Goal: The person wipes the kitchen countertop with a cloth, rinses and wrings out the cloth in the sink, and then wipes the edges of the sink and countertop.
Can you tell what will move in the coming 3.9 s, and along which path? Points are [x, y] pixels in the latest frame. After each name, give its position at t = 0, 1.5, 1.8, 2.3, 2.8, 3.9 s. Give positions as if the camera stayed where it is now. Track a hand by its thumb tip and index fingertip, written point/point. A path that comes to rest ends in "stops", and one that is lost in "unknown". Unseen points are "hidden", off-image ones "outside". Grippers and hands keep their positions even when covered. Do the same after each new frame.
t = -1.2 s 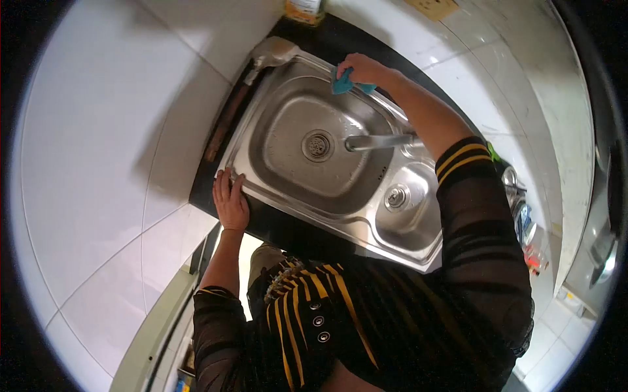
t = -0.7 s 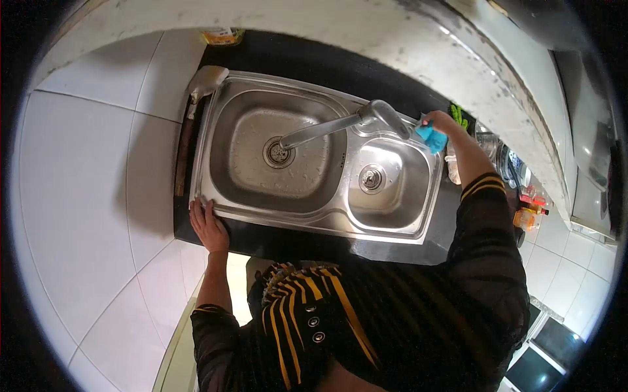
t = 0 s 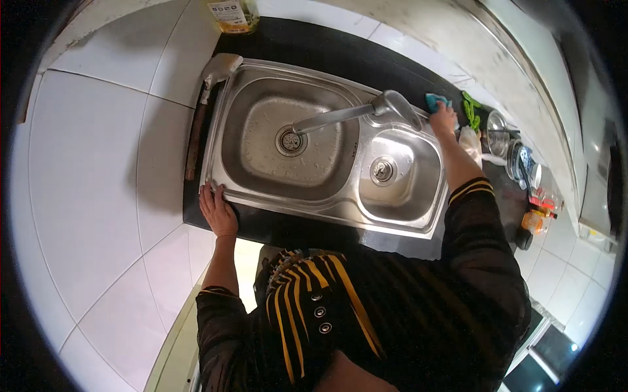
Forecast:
blue cleaning cloth: [437, 102] [267, 223] [337, 251] [346, 248] [452, 238] [335, 291]
left hand: [222, 201]/[221, 186] [241, 268]/[240, 258] [229, 279]/[228, 271] [245, 289]/[246, 282] [297, 279]/[297, 272] [306, 301]/[327, 285]
right hand: [434, 115]/[438, 103] [275, 236]/[269, 226] [342, 263]/[334, 257] [328, 263]/[332, 259] [450, 245]/[453, 242] [347, 281]/[330, 277]

